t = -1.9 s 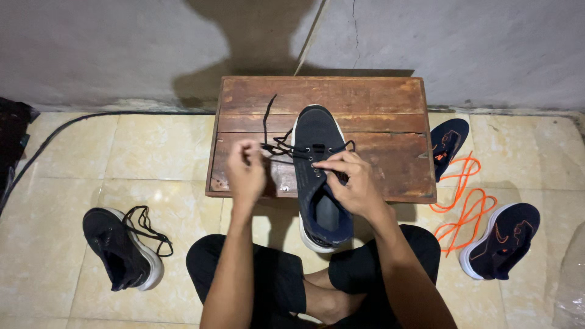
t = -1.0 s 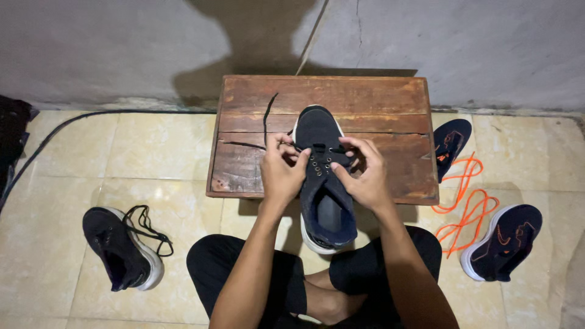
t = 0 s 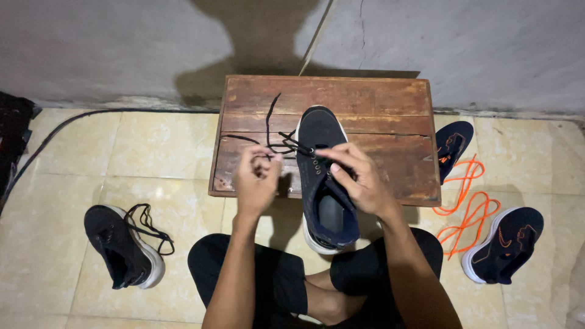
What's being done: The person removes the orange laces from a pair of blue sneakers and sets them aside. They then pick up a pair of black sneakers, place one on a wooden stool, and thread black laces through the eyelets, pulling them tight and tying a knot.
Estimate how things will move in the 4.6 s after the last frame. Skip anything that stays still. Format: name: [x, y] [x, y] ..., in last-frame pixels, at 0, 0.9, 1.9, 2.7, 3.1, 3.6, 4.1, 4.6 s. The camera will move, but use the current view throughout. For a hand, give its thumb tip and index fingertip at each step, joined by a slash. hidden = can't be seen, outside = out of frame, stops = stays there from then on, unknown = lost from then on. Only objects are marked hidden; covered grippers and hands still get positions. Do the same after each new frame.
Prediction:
left hand: [278, 159]/[268, 152] [314, 192]/[301, 156] [308, 192]/[296, 157] [303, 167]/[286, 150] [290, 138]/[291, 166] [267, 119]/[275, 117] [242, 94]/[257, 90] [329, 179]/[326, 182]
right hand: [332, 170]/[320, 154] [344, 191]/[332, 175] [357, 190]/[346, 164] [342, 189]/[333, 172] [340, 186]/[328, 177] [335, 181]/[330, 172] [334, 178]/[329, 169] [334, 148]/[321, 151]

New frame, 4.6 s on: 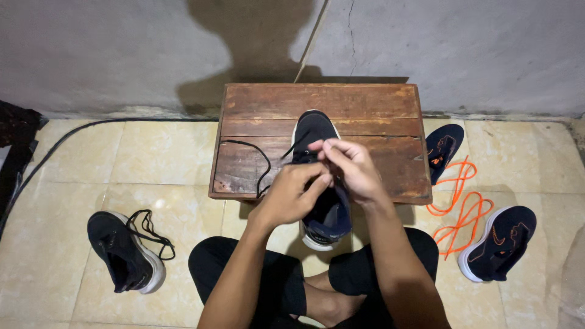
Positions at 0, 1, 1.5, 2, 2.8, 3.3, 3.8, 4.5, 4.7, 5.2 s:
black shoelace: [291, 154] [300, 156] [306, 154] [299, 159] [301, 160] [302, 161] [305, 159] [311, 158] [325, 154] [326, 154]
left hand: [326, 177]/[324, 180] [319, 162]/[320, 136] [309, 145]/[309, 146] [316, 157]/[316, 154] [319, 162]/[318, 159] [331, 161]/[328, 158] [329, 161]/[327, 157] [327, 163]/[325, 156] stops
right hand: [331, 149]/[319, 152] [332, 156]/[332, 147] [319, 196]/[325, 159] [352, 176]/[342, 157] [346, 173]/[342, 155] [363, 158]/[340, 154] [342, 162]/[336, 155] [343, 152]/[343, 151] [373, 142]/[371, 139] [348, 159]/[352, 140]

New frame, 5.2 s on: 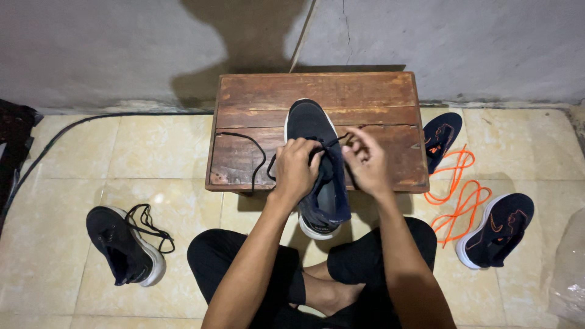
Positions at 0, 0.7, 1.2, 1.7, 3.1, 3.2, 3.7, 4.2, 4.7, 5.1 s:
black shoelace: [323, 146] [315, 148] [312, 147] stops
left hand: [321, 155]/[319, 147] [281, 174]/[271, 141] [287, 170]/[280, 147] [263, 156]/[260, 146] [284, 141]/[288, 145] [282, 144]/[287, 146] [261, 143]/[268, 142] [216, 140]/[226, 137] [230, 135]/[236, 150] [316, 159]/[292, 155]
right hand: [345, 151]/[349, 132] [395, 133]/[396, 130] [342, 149]/[339, 143] [410, 138]/[404, 134] [341, 137]/[339, 140] [344, 139]/[343, 141] [363, 136]/[358, 135] [404, 129]/[394, 127] [405, 129]/[399, 127] [378, 136]/[369, 138]

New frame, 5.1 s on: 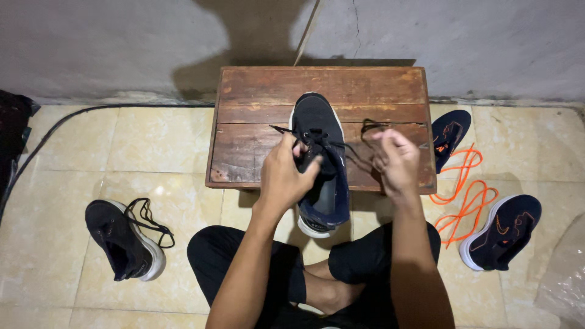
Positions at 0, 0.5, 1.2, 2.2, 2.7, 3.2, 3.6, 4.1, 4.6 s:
black sneaker with white sole: [320, 164] [319, 165] [315, 167] [318, 160] [330, 145] [328, 138] stops
black shoelace: [318, 140] [317, 139] [301, 146] [305, 130] [311, 153] [318, 155] [319, 152] stops
left hand: [320, 157]/[296, 152] [298, 142]/[300, 145] [284, 139]/[276, 146] [309, 136]/[307, 128] [302, 136]/[297, 137] [301, 137]/[298, 135] [294, 140]/[290, 130] [274, 137]/[274, 125] [288, 149]/[279, 128]
right hand: [384, 134]/[375, 136] [350, 158]/[350, 141] [341, 152]/[335, 140] [406, 139]/[406, 130] [360, 160]/[361, 152] [341, 176]/[345, 173] [375, 164]/[371, 155] [398, 173]/[390, 163] [410, 178]/[399, 166]

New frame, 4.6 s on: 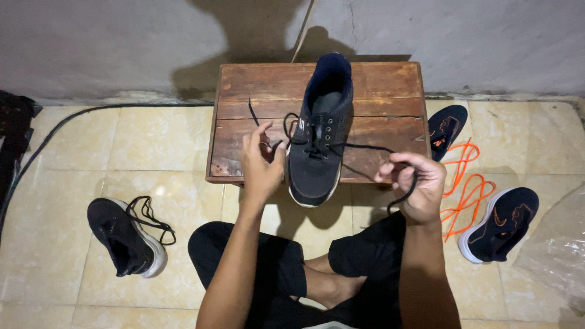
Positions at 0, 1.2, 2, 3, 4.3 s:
black shoelace: [316, 146] [321, 144] [316, 148] [319, 153] [329, 141]
left hand: [282, 144]/[272, 123] [340, 180]/[329, 149] [359, 220]/[364, 208] [320, 156]/[306, 142] [320, 118]/[311, 119]
right hand: [403, 169]/[392, 158] [369, 178]/[372, 153] [356, 169]/[362, 159] [346, 169]/[347, 160] [327, 134]/[344, 137]

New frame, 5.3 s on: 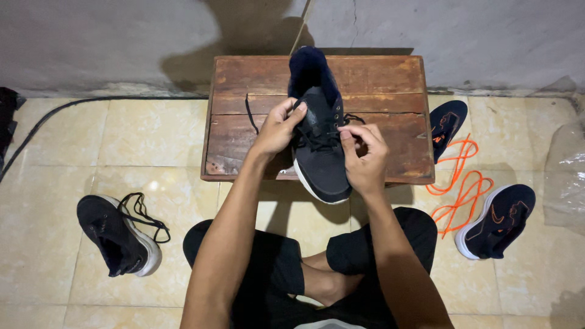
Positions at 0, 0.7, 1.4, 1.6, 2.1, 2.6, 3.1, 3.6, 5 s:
black shoelace: [322, 139] [322, 139] [319, 140] [316, 140] [313, 139] [321, 145] [310, 143] [294, 139] [308, 141]
left hand: [304, 106]/[308, 114] [306, 109]/[311, 114] [307, 110]/[313, 114] [307, 109]/[313, 114] [312, 110]/[316, 117] [313, 110]/[314, 107] [304, 173]/[306, 158] [234, 146]/[240, 137] [293, 131]/[291, 130]
right hand: [344, 132]/[343, 129] [337, 132]/[337, 125] [325, 136]/[325, 127] [321, 141]/[322, 125] [310, 137]/[312, 132] [274, 198]/[272, 192] [265, 217]/[263, 214] [324, 151]/[329, 132] [325, 146]/[328, 137]

